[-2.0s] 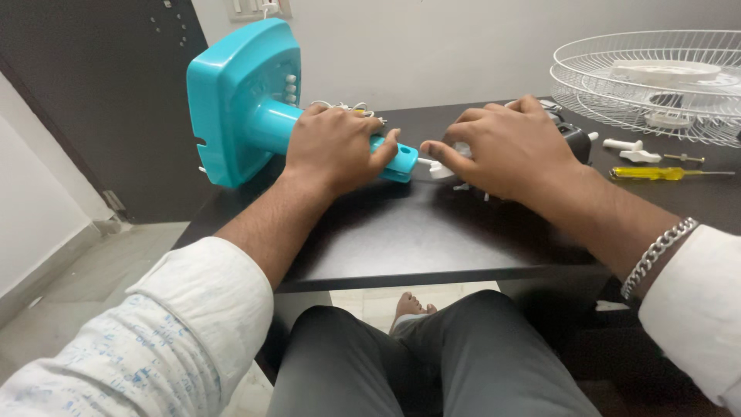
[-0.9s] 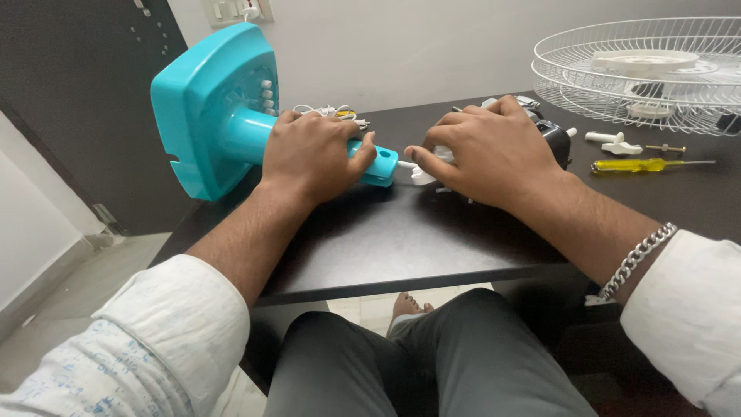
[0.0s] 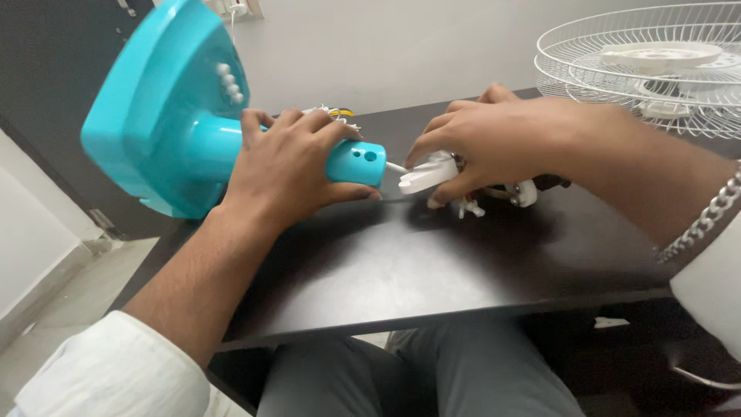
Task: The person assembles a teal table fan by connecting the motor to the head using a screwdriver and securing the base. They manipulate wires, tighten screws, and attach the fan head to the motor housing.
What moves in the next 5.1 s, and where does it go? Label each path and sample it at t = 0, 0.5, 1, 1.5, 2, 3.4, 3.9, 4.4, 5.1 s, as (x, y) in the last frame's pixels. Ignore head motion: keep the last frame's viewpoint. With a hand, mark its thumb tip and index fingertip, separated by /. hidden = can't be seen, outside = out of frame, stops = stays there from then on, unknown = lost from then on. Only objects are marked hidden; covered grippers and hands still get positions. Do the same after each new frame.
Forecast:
teal fan base with neck: (197, 141) (188, 142) (182, 148) (177, 152) (177, 154) (178, 153) stops
fan motor with white bracket: (507, 183) (522, 134) (510, 153) (501, 164) stops
left hand: (376, 208)/(350, 137) (374, 187)/(353, 120) (379, 182)/(358, 114) (381, 177)/(356, 108) (382, 175)/(354, 109) (383, 174)/(358, 109) (382, 173)/(356, 109) (386, 172)/(357, 114) (389, 174)/(355, 116)
right hand: (436, 214)/(415, 162) (427, 182)/(406, 156) (413, 164)/(400, 144) (388, 153)/(402, 126) (386, 143)/(406, 132) (390, 140)/(422, 122) (387, 141)/(410, 121) (527, 94)/(543, 81) (691, 147)/(692, 136)

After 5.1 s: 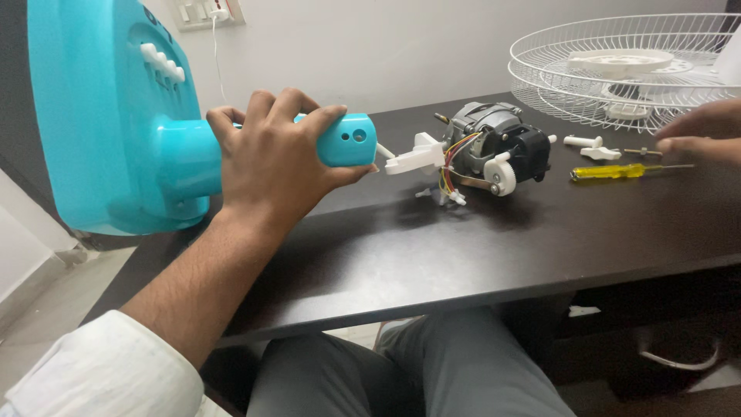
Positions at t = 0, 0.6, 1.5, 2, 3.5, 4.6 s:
white wing screw: (601, 152) (590, 153) (389, 97) (344, 122) (335, 133) (340, 134)
left hand: (371, 173)/(336, 116) (369, 177)/(334, 120) (367, 174)/(336, 119) (367, 174)/(336, 118) (366, 171)/(329, 101) (370, 168)/(321, 83)
right hand: (654, 145)/(655, 136) (594, 168)/(608, 148) (405, 100)/(405, 84) (351, 132)/(348, 104) (352, 152)/(372, 70) (361, 153)/(373, 116)

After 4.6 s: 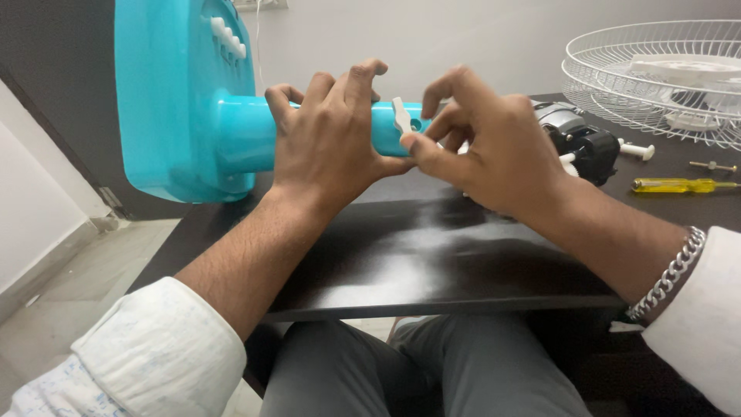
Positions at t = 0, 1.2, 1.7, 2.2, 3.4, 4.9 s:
fan motor with white bracket: (567, 141) (567, 141) (567, 141) (567, 141) (567, 141) (538, 125)
left hand: (415, 157)/(377, 67) (415, 161)/(379, 68) (404, 160)/(379, 69) (415, 161)/(378, 77) (418, 166)/(383, 80) (411, 159)/(381, 103)
right hand: (414, 140)/(430, 103) (398, 147)/(401, 105) (393, 153)/(387, 111) (394, 153)/(396, 93) (408, 122)/(409, 101) (522, 158)/(525, 83)

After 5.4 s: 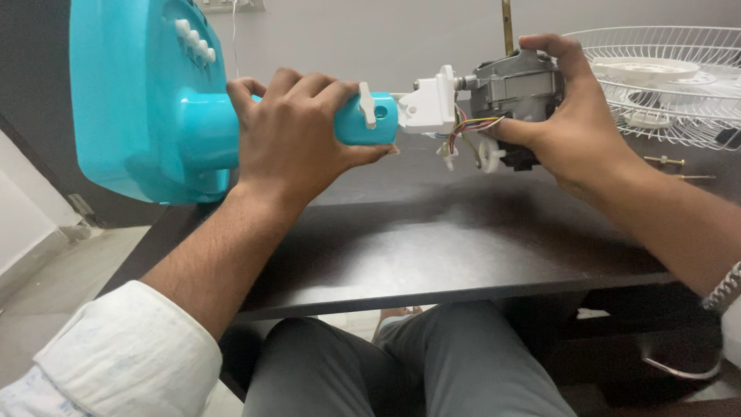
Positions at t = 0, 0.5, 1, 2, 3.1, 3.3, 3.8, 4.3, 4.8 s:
teal fan base with neck: (185, 125) (187, 126) (201, 126) stops
fan motor with white bracket: (509, 100) (506, 103) (496, 115) (499, 123) (498, 123) (506, 116) stops
left hand: (387, 155)/(350, 98) (388, 152)/(351, 98) (399, 163)/(363, 100) (402, 158)/(367, 110) (407, 164)/(371, 109) stops
right hand: (489, 128)/(517, 44) (482, 143)/(519, 48) (473, 154)/(508, 63) (463, 176)/(516, 69) (545, 97)/(558, 56) (532, 113)/(545, 70) (616, 83)/(613, 81) (678, 161)/(687, 150) (656, 161)/(662, 147)

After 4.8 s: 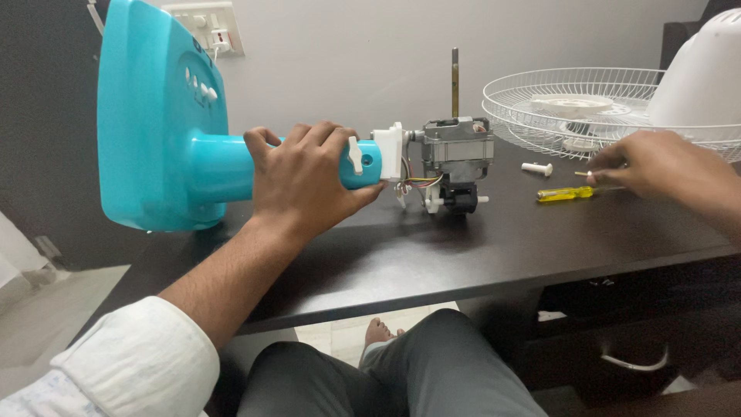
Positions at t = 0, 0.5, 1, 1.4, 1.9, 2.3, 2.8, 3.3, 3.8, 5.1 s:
metal bolt with nut: (587, 175) (493, 135) (404, 188) (402, 197) (408, 198) (405, 187) (406, 195) (406, 202) (410, 199) (395, 226)
right hand: (589, 182)/(594, 170) (508, 137)/(487, 153) (412, 191)/(399, 201) (409, 193)/(384, 214) (407, 202)/(387, 205) (410, 192)/(394, 196) (408, 206)/(395, 194) (415, 192)/(396, 198) (409, 213)/(393, 209) (404, 228)/(391, 198)

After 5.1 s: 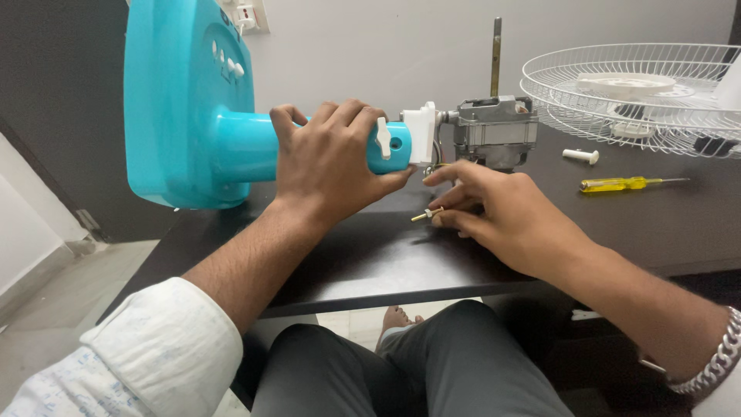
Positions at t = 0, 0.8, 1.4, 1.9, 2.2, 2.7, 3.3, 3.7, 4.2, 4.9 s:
metal bolt with nut: (427, 213) (426, 209) (430, 198) (431, 203) (427, 204) (424, 220) (432, 219) (437, 220) (436, 223) (401, 223)
right hand: (435, 216)/(422, 184) (436, 214)/(427, 199) (447, 195)/(436, 187) (450, 194)/(433, 193) (440, 195)/(428, 190) (441, 228)/(431, 213) (446, 228)/(438, 212) (452, 223)/(442, 209) (451, 225)/(436, 208) (416, 220)/(411, 198)

